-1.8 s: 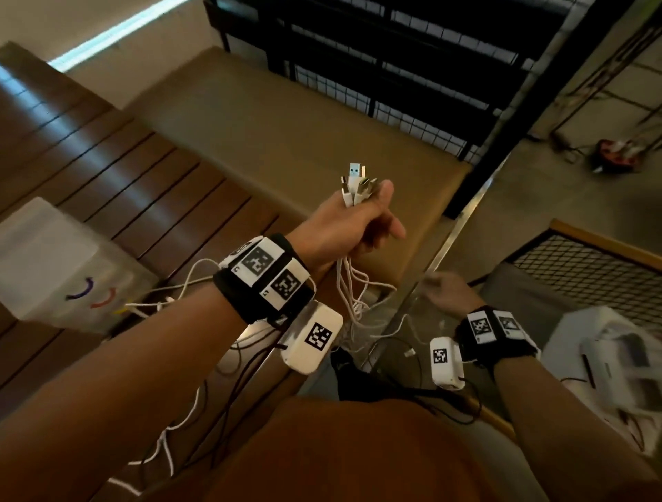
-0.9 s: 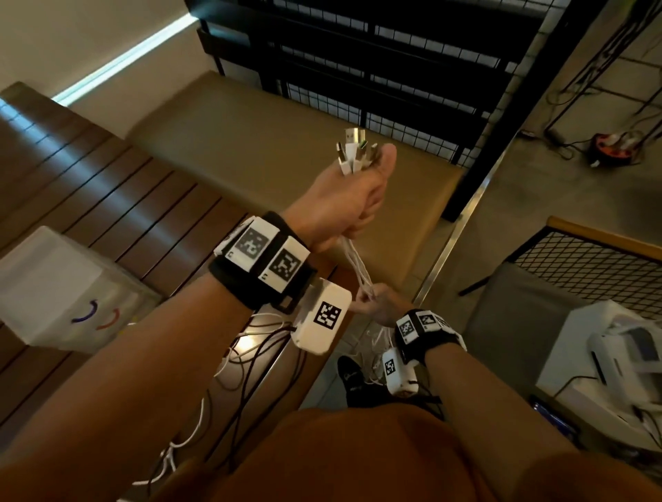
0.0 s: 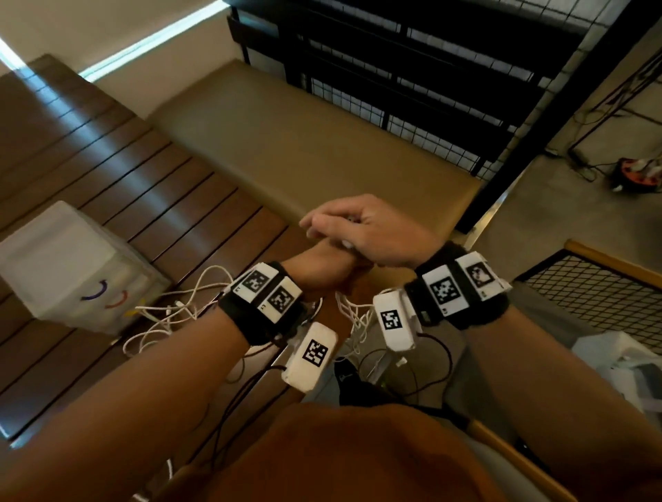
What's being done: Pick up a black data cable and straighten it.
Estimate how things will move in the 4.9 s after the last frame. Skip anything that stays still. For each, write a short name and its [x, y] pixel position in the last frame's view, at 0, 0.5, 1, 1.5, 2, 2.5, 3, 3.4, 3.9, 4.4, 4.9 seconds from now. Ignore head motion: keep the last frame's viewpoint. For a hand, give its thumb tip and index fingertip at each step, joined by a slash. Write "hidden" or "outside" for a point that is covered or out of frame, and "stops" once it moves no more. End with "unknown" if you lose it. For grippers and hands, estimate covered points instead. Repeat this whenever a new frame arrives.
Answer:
bundle of white USB cables: [354, 308] [264, 304] [185, 313] [74, 334] [45, 440] [75, 490] [90, 486] [110, 447] [114, 415] [61, 423] [119, 365]
white data cable: hidden hidden hidden hidden [160, 324] [161, 327] [165, 328] [121, 359] [126, 362] [104, 298] [85, 276]
left hand: [372, 254]/[378, 264] [259, 226]/[261, 234] [143, 235]/[112, 221] outside outside [10, 436]/[25, 419] [38, 451]/[56, 425] [16, 409]/[52, 395] [58, 365]/[84, 354] outside [63, 316]/[80, 307]
right hand: [316, 216]/[301, 227] [193, 208]/[215, 232] [13, 204]/[30, 224] [50, 303]/[80, 354] [147, 374]/[151, 379] [146, 416]/[142, 418] [156, 398]/[158, 399] [90, 361]/[88, 377] [92, 368]/[90, 356] [126, 286]/[131, 296] [18, 297]/outside

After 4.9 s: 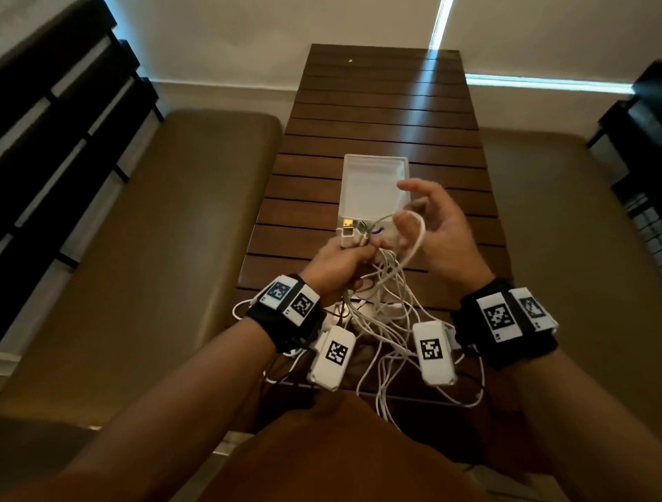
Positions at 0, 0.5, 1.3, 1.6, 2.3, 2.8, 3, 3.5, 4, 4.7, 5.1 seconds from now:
bundle of white USB cables: [367, 300] [355, 284] [347, 301] [354, 302] [367, 321] [445, 346] [532, 398] outside outside outside outside
white data cable: [414, 233] [428, 269] [438, 227] [408, 248] [432, 296] [524, 359] [575, 460] hidden hidden hidden hidden
left hand: [376, 241]/[389, 246] [375, 210]/[395, 215] [359, 230]/[367, 250] [383, 242]/[382, 259] [390, 271]/[391, 287] [523, 297]/[524, 323] [659, 378]/[653, 413] outside outside outside outside
right hand: [390, 218]/[393, 191] [381, 289]/[379, 257] [476, 230]/[453, 219] [407, 227]/[395, 191] [432, 258]/[418, 219] [570, 350]/[562, 365] [660, 466]/[647, 478] [556, 468]/[558, 490] outside/[523, 495] outside outside

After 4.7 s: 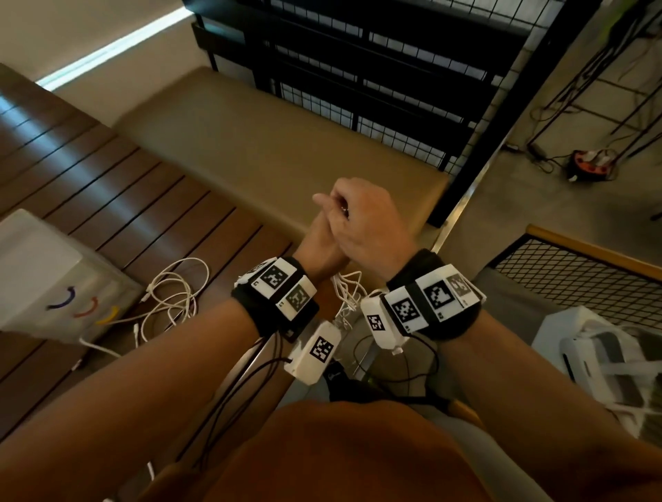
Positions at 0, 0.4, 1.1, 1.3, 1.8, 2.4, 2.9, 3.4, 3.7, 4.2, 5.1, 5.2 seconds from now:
bundle of white USB cables: [349, 288] [337, 292] [326, 264] [289, 240] [277, 269] [281, 207] [229, 246] [268, 250] [281, 218] [351, 294] [296, 340] [280, 339]
left hand: [364, 235]/[367, 207] [361, 220]/[365, 229] [335, 173]/[329, 200] [261, 131]/[265, 168] [291, 244]/[278, 248] [253, 201]/[239, 216] [192, 236]/[185, 216] [261, 246]/[247, 257] [250, 198]/[223, 212] [351, 279]/[326, 284] unknown
right hand: [317, 199]/[333, 215] [305, 189]/[323, 214] [336, 175]/[296, 216] [310, 253]/[315, 282] [303, 231]/[298, 234] [315, 231]/[311, 261] [295, 255]/[307, 285] [261, 211]/[267, 243] [315, 277]/[337, 291] [381, 339]/[377, 313] [251, 261]/[257, 276] [220, 260]/[217, 269]

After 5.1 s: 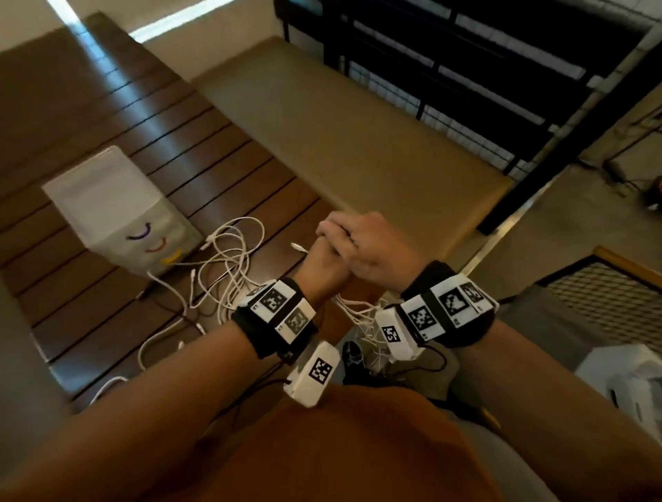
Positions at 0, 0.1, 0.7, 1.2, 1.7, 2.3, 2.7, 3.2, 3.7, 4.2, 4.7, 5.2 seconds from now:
bundle of white USB cables: [354, 308] [336, 305] [205, 298] [171, 366] [176, 396] [196, 357] [193, 322] [186, 303] [158, 295] [187, 306] [199, 310] [204, 319]
white data cable: hidden hidden hidden [217, 295] [159, 343] [147, 265] [196, 247] [182, 280] [190, 248] [182, 228] [169, 196] [203, 178]
right hand: [325, 223]/[324, 240] [297, 217]/[289, 226] [262, 299]/[276, 317] [196, 278]/[199, 284] [185, 351]/[185, 352] [125, 237]/[124, 250] [163, 233]/[147, 239] [155, 274]/[160, 265] [196, 250]/[197, 256] [160, 240]/[146, 247] [179, 195]/[159, 194] [211, 174]/[208, 181]

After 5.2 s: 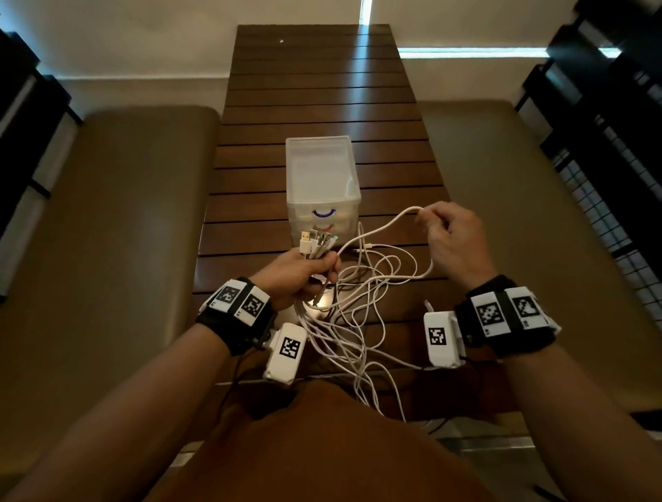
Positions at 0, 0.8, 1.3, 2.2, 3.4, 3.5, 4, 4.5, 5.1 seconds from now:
bundle of white USB cables: [331, 321] [436, 341] [587, 412] [561, 433] [344, 361] [328, 373] [274, 388] [278, 374] [285, 362]
white data cable: [414, 212] [512, 402] hidden hidden hidden hidden hidden hidden hidden
white data cable: hidden hidden hidden hidden hidden hidden [355, 345] [355, 345] [336, 338]
black data cable: hidden hidden hidden hidden hidden hidden [330, 293] [301, 289] [287, 279]
left hand: [335, 254]/[339, 268] [481, 262]/[474, 292] outside [635, 397]/[610, 422] [358, 297]/[357, 308] [346, 302]/[338, 319] [273, 311]/[272, 338] [264, 292]/[272, 317] [273, 282]/[290, 302]
right hand: [420, 212]/[413, 214] [533, 366]/[527, 383] [546, 395]/[552, 425] [552, 430]/[535, 419] [335, 248]/[311, 262] [329, 287]/[321, 301] [325, 337]/[332, 332] [346, 276]/[347, 280] [316, 304]/[315, 304]

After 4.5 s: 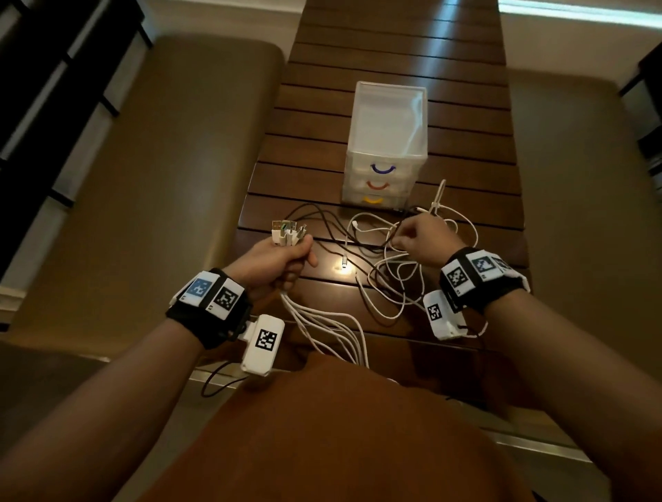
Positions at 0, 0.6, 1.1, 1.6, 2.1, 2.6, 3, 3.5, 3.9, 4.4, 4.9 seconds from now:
bundle of white USB cables: [310, 316] [318, 307] [328, 307] [368, 292] [377, 256] [394, 269] [402, 270] [390, 277] [395, 280] [386, 289] [432, 312]
white data cable: [388, 305] [367, 298] [401, 239] [397, 272] [428, 229] [484, 209] [546, 157] [555, 140] [452, 272] [488, 266] [582, 280]
black data cable: [346, 240] [334, 229] [343, 229] [413, 224] [413, 224] [413, 224] [413, 224] [413, 224] hidden hidden hidden
left hand: [310, 235]/[314, 262] [319, 229]/[332, 251] [336, 244]/[336, 258] [380, 217]/[393, 213] [373, 148]/[389, 179] [422, 178]/[439, 163] [436, 194]/[442, 210] [425, 214]/[420, 227] [436, 219]/[436, 230] [418, 235]/[414, 244] [498, 275]/[486, 291]
right hand: [392, 238]/[391, 243] [354, 261]/[353, 261] [412, 180]/[403, 183] [375, 220]/[366, 231] [422, 233]/[423, 240] [463, 198]/[453, 189] [545, 159]/[540, 145] [556, 136]/[529, 147] [439, 223]/[435, 195] [494, 208]/[519, 156] [599, 278]/[579, 283]

